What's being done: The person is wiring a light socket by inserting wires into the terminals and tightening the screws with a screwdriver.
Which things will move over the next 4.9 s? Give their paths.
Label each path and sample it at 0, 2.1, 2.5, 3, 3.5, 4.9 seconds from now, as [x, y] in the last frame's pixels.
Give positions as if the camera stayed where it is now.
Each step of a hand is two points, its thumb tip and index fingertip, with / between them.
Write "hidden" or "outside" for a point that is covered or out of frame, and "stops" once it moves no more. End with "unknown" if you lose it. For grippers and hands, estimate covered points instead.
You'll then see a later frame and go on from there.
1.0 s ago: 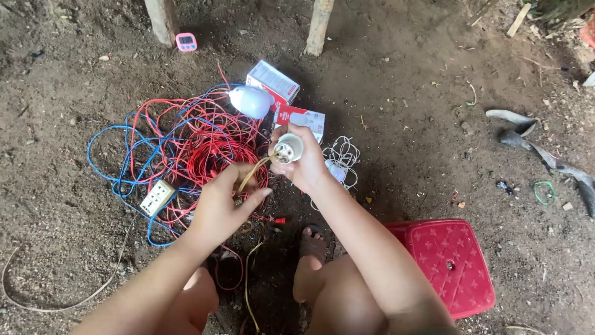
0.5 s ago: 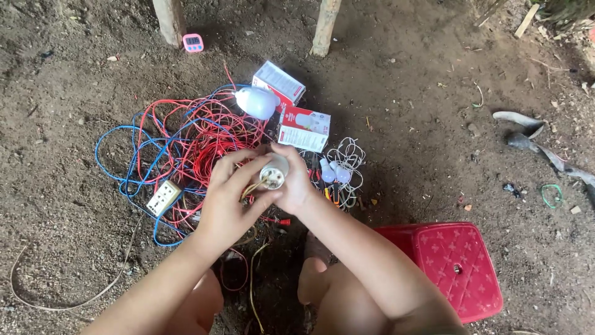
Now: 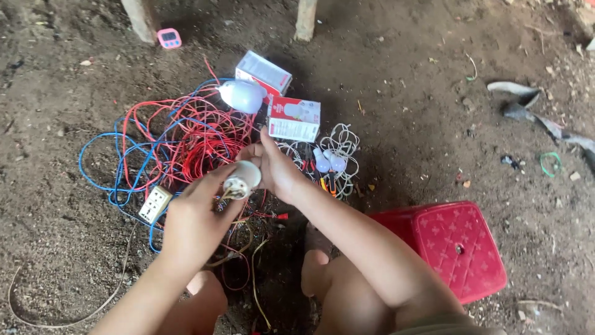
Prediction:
white light socket with yellow cord: [242, 181] [154, 163] [164, 161] [193, 188] [208, 189] [231, 174]
orange and black screwdriver: hidden [325, 184] [278, 137] [270, 176] [275, 178] [247, 177]
left hand: [240, 193]/[234, 167] [170, 173]/[165, 146] [173, 177]/[163, 150] [205, 201]/[192, 174] [211, 203]/[206, 176] [229, 189]/[224, 165]
right hand: [266, 125]/[235, 155] [320, 191]/[323, 195] [283, 147]/[288, 140] [286, 167]/[299, 140] [302, 176]/[297, 152] [240, 183]/[253, 163]

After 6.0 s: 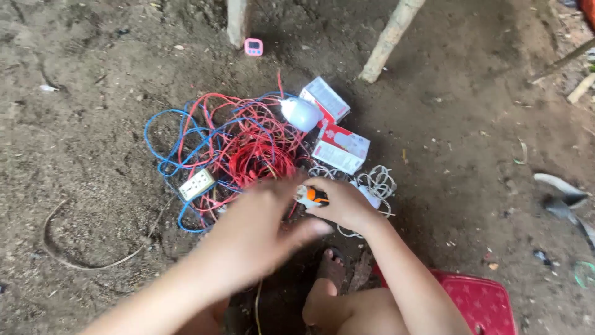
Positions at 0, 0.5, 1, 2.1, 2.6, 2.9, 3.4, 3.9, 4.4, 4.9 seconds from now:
white light socket with yellow cord: [305, 195] [303, 191] [304, 192] [319, 185] [305, 180] [306, 178] [312, 168] [315, 164] [310, 168] [310, 165]
orange and black screwdriver: [318, 196] [317, 194] [319, 196] [333, 187] [318, 183] [321, 182] [333, 173] [347, 166] [415, 203] [413, 191]
right hand: [312, 212]/[308, 184] [310, 211]/[308, 182] [311, 211]/[310, 182] [329, 202]/[326, 176] [312, 198]/[311, 172] [310, 196]/[314, 167] [316, 192]/[317, 155] [310, 185]/[327, 140] [461, 206]/[452, 223] [445, 172]/[422, 194]

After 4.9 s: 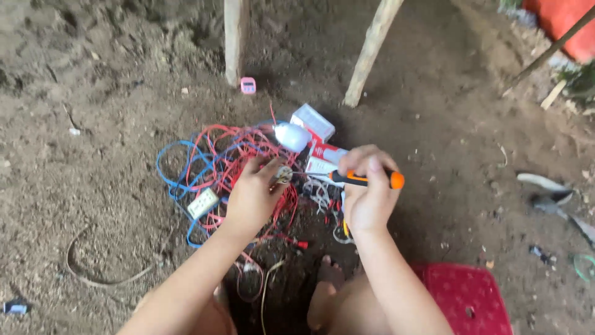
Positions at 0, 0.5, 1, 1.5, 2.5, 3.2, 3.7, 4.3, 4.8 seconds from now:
white light socket with yellow cord: [284, 174] [273, 167] [270, 165] [273, 167] [272, 167] [271, 166] [271, 166] [270, 169] [267, 166]
orange and black screwdriver: [351, 178] [339, 175] [334, 189] [335, 191] [334, 187] [334, 186] [336, 182] [332, 184] [323, 182]
left hand: [286, 186]/[281, 160] [276, 174]/[267, 152] [272, 172]/[266, 150] [273, 175]/[272, 152] [272, 175]/[269, 152] [273, 174]/[268, 152] [274, 174]/[268, 151] [270, 175]/[268, 153] [267, 175]/[262, 152]
right hand: [371, 160]/[360, 180] [352, 172]/[348, 169] [342, 200]/[341, 184] [340, 205]/[341, 188] [338, 199]/[338, 185] [338, 197]/[340, 183] [344, 189]/[349, 175] [339, 189]/[344, 184] [338, 198]/[342, 184]

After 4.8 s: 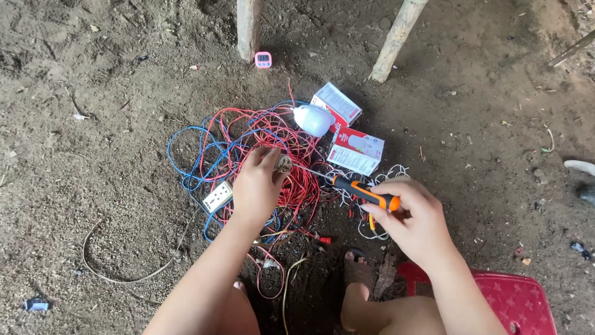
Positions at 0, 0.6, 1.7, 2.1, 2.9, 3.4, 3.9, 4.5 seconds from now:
orange and black screwdriver: [351, 186] [351, 179] [349, 184] [351, 179] [350, 182] [352, 175] [355, 173] [348, 181]
right hand: [371, 206]/[375, 189] [370, 197]/[373, 177] [366, 205]/[370, 182] [381, 179]/[384, 204] [372, 180]/[380, 208] [369, 188]/[376, 172] [369, 182]/[387, 162] [366, 182]/[374, 203]

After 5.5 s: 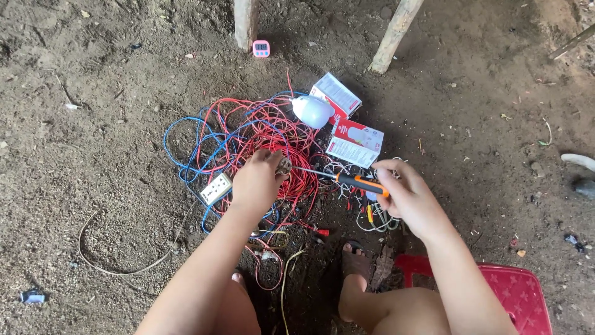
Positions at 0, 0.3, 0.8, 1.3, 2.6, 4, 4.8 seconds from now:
right hand: [381, 169]/[371, 166] [369, 191]/[368, 174] [370, 175]/[373, 172] [368, 178]/[376, 188] [371, 185]/[376, 163] [373, 185]/[376, 164] [386, 171]/[376, 177]

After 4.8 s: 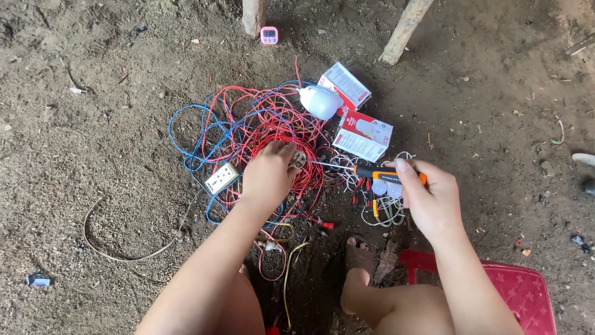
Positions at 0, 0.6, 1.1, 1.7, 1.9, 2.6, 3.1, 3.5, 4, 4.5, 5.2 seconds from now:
white light socket with yellow cord: [297, 159] [299, 163] [298, 162] [300, 162] [301, 162] [294, 160] [293, 162] [292, 164] [291, 164] [292, 165] [303, 177]
orange and black screwdriver: [370, 171] [370, 171] [367, 173] [371, 171] [372, 169] [361, 172] [361, 172] [358, 169] [356, 171] [359, 175] [372, 171]
left hand: [296, 173]/[294, 146] [298, 174]/[295, 148] [296, 174]/[294, 147] [298, 174]/[295, 148] [298, 174]/[297, 147] [294, 176]/[291, 149] [291, 176]/[289, 150] [290, 178]/[288, 154] [289, 177]/[286, 153] [290, 178]/[287, 154] [296, 190]/[302, 170]
right hand: [402, 163]/[391, 169] [405, 162]/[390, 168] [395, 169]/[386, 170] [405, 161]/[393, 165] [408, 157]/[396, 163] [385, 190]/[389, 171] [386, 171]/[392, 194] [382, 175]/[379, 166] [385, 186]/[380, 163] [380, 181]/[381, 178] [391, 164]/[392, 161]

